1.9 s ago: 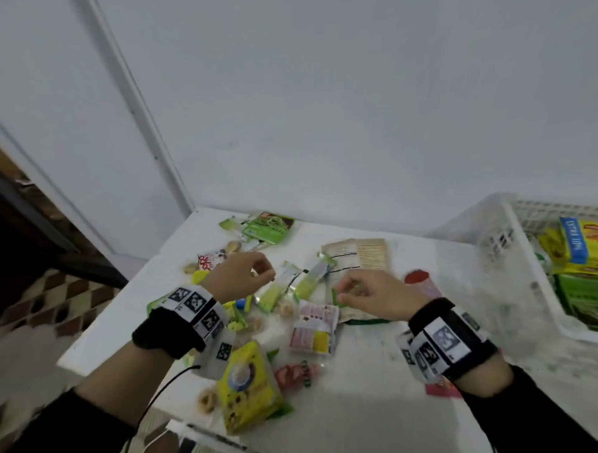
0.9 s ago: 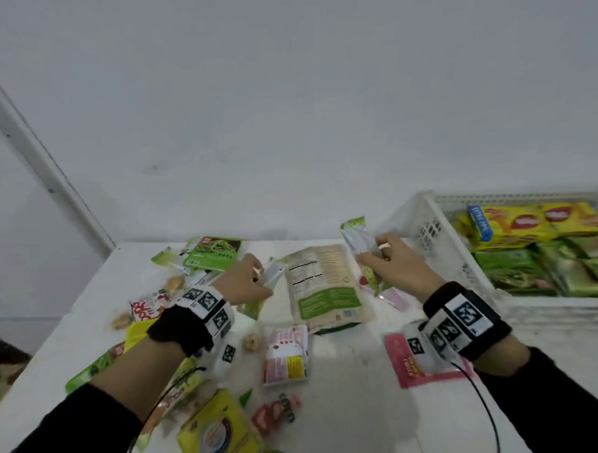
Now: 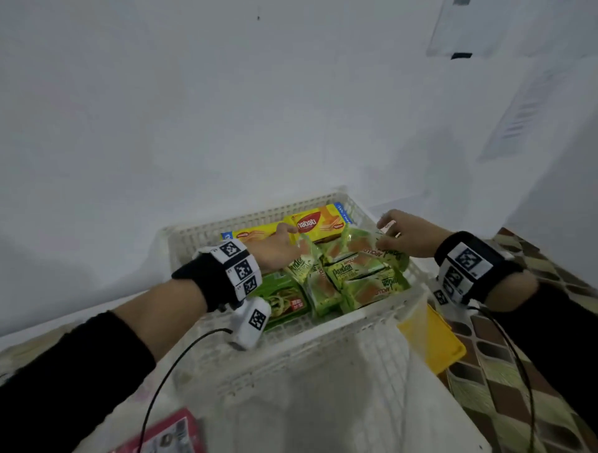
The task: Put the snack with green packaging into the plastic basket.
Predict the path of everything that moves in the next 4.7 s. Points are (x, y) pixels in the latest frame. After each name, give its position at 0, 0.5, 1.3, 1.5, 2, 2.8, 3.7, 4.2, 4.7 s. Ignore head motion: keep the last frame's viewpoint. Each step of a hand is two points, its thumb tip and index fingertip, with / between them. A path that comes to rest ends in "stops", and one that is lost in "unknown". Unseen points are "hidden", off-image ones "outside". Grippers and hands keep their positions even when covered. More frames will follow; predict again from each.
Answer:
light green Pandan cake packet: (302, 259) (308, 282) (321, 275) (322, 277) (321, 277) (318, 284) stops
light green Pandan cake packet: (360, 241) (339, 246) (339, 246) (337, 246) (338, 247) hidden hidden hidden hidden
left hand: (306, 241)/(295, 232) (314, 275)/(310, 269) (333, 289)/(309, 264) (335, 287)/(311, 258) (336, 287)/(313, 255) outside outside outside outside
right hand: (374, 244)/(377, 230) (350, 233)/(339, 226) (355, 239)/(336, 231) (354, 246)/(337, 232) (355, 243)/(340, 229) outside outside outside outside

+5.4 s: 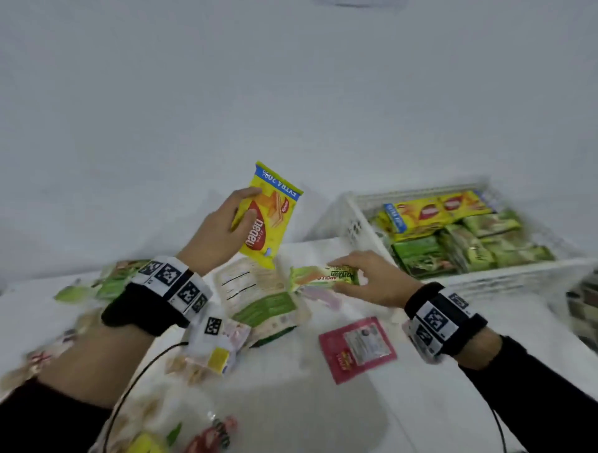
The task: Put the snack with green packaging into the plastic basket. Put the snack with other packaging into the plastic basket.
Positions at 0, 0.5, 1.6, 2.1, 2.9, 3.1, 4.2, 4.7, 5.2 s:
yellow Nabati wafer packet: (269, 215) (454, 203) (488, 195) (488, 197) (488, 198) (484, 197) (473, 200) stops
light green Pandan cake packet: (323, 276) (490, 235) (503, 236) (511, 239) (510, 243) (510, 243) (516, 243) stops
yellow snack box: (148, 445) (148, 445) (148, 445) (148, 445) (148, 445) (148, 445) (148, 445) (148, 445) outside
left hand: (256, 211)/(261, 190) (434, 207)/(433, 186) (471, 208)/(464, 194) (464, 210)/(463, 201) (472, 215)/(478, 203) (471, 214)/(474, 201) (350, 230)/(350, 231) (102, 415)/(110, 405) outside
right hand: (334, 287)/(327, 264) (497, 246)/(486, 230) (510, 241)/(496, 227) (540, 235)/(520, 236) (532, 248)/(501, 238) (532, 247)/(503, 240) (405, 258)/(383, 247) (205, 393)/(191, 385) outside/(132, 438)

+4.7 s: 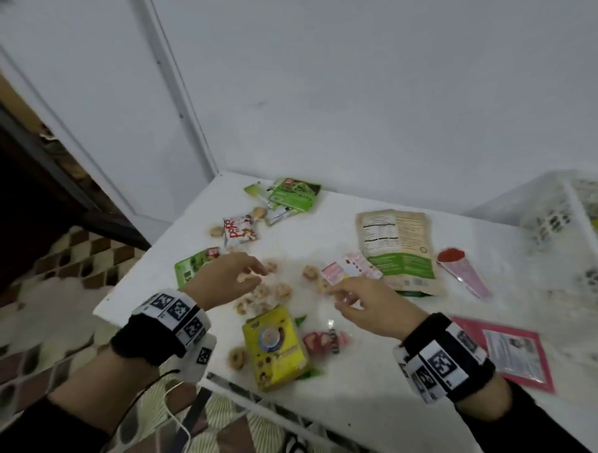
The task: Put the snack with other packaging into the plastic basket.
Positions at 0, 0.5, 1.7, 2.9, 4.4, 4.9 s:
green vegetable snack pouch: (196, 266) (210, 275) (441, 179) outside outside outside
yellow snack box: (275, 346) (288, 348) (475, 298) outside outside outside
left hand: (261, 278)/(267, 275) (201, 276)/(193, 253) (454, 174)/(454, 167) outside outside/(571, 201) outside/(579, 203)
right hand: (334, 303)/(323, 292) (263, 351)/(273, 305) (484, 288)/(493, 256) outside outside outside

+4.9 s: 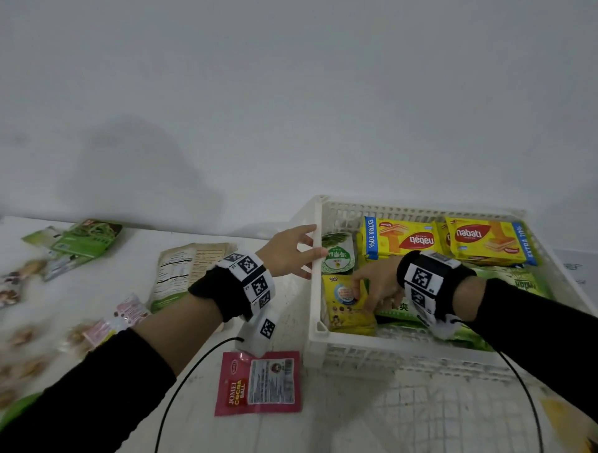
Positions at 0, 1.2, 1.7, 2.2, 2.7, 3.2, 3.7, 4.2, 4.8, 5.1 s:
green vegetable snack pouch: hidden (85, 238) (112, 276) (164, 249) (384, 258) (401, 293) (407, 305) stops
light green Pandan cake packet: hidden (36, 222) (90, 229) (102, 223) (254, 233) (331, 201) (439, 252) (562, 323) (559, 334) hidden
left hand: (327, 249)/(317, 225) (1, 248)/(10, 246) (78, 230)/(95, 217) (109, 233)/(112, 221) (272, 238)/(271, 225) (349, 200)/(339, 193) (456, 255)/(441, 237) (572, 331)/(551, 310) (559, 345)/(575, 327) (506, 246)/(509, 237)
right hand: (364, 314)/(358, 299) (82, 241)/(110, 240) (117, 279)/(133, 267) (177, 252)/(185, 238) (410, 260)/(420, 239) (425, 285)/(436, 289) (550, 305)/(531, 301) outside outside (495, 297)/(484, 300)

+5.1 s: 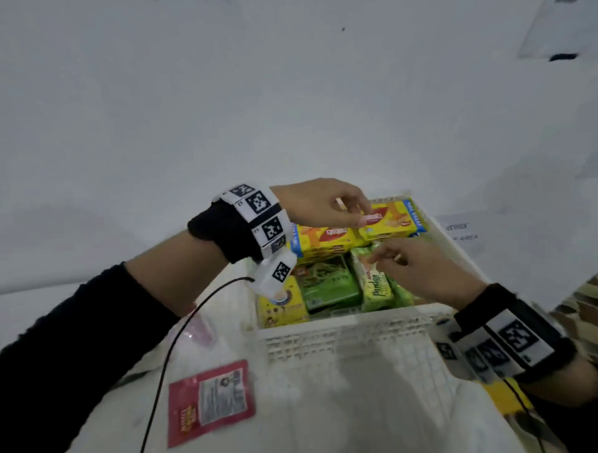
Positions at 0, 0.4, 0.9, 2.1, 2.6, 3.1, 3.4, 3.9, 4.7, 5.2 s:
light green Pandan cake packet: hidden hidden outside (103, 288) (359, 227) (423, 271) (420, 267) (413, 265) hidden hidden
light green Pandan cake packet: outside outside outside (59, 254) (293, 218) (405, 223) (417, 241) (417, 243) hidden hidden
left hand: (367, 218)/(373, 211) (92, 311)/(107, 302) outside (37, 264)/(36, 236) (287, 218)/(289, 202) (400, 225)/(390, 216) (412, 256)/(397, 246) (403, 250)/(415, 243) (179, 226)/(192, 225) outside
right hand: (378, 261)/(368, 265) (146, 300)/(126, 310) outside (119, 312)/(141, 272) (374, 244)/(378, 228) (435, 279)/(432, 261) (430, 275)/(425, 268) (430, 274)/(419, 270) (201, 278)/(192, 283) (47, 374)/(48, 374)

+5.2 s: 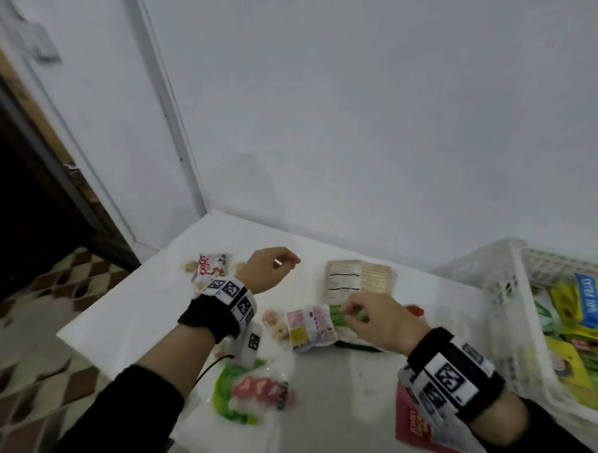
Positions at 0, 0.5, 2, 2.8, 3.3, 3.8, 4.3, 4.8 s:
red and white Popo packet: (212, 266) (212, 266) outside outside (576, 287) (572, 290) outside outside
pink and white Popo packet: (311, 327) (303, 332) outside outside outside outside outside hidden
left hand: (289, 263)/(298, 264) (219, 262)/(210, 258) outside outside/(580, 251) (574, 314)/(562, 258) (572, 319)/(553, 265) outside outside
right hand: (345, 316)/(340, 314) (301, 324)/(313, 317) outside outside outside outside outside outside

